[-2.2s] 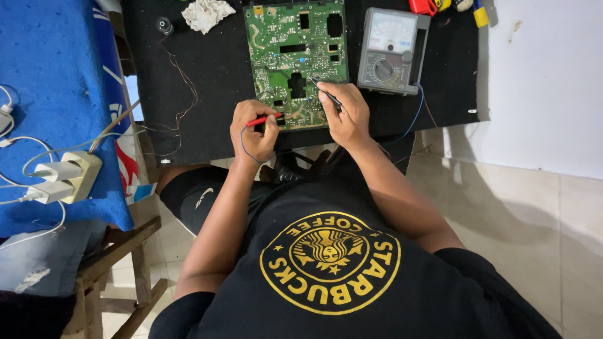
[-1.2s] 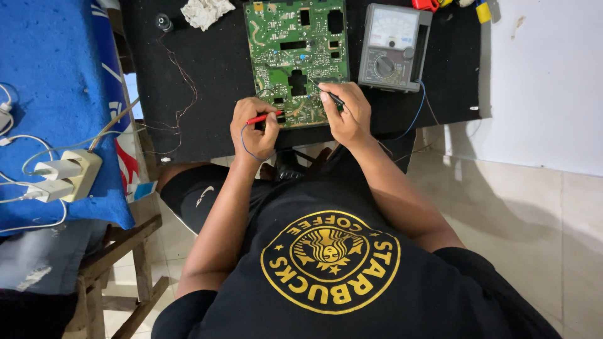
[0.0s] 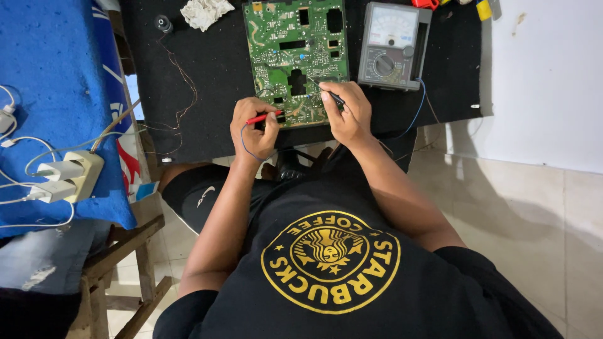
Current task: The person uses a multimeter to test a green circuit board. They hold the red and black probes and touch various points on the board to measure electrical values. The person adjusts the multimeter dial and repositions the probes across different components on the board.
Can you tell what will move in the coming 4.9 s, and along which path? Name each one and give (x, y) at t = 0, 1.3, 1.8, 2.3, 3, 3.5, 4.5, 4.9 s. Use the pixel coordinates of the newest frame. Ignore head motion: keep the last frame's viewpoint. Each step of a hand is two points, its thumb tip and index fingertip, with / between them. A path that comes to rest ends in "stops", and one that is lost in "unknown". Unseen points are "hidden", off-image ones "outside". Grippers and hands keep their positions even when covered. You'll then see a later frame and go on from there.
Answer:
red multimeter probe: (263, 118) (287, 89) stops
left hand: (271, 113)/(273, 112) (297, 88)/(293, 82) stops

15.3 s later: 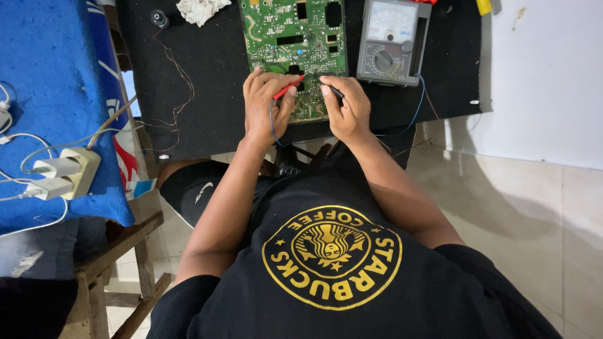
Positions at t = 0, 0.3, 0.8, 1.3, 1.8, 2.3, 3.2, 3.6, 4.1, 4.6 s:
black multimeter probe: (333, 89) (333, 90) (335, 89) (336, 89) (333, 88) (333, 87) (348, 90) (337, 90) stops
right hand: (324, 85)/(321, 77) (325, 85)/(321, 77) (325, 86)/(322, 78) (325, 85)/(322, 79) (325, 84)/(321, 77) (325, 85)/(322, 76) (342, 84)/(338, 80) (330, 85)/(325, 79) stops

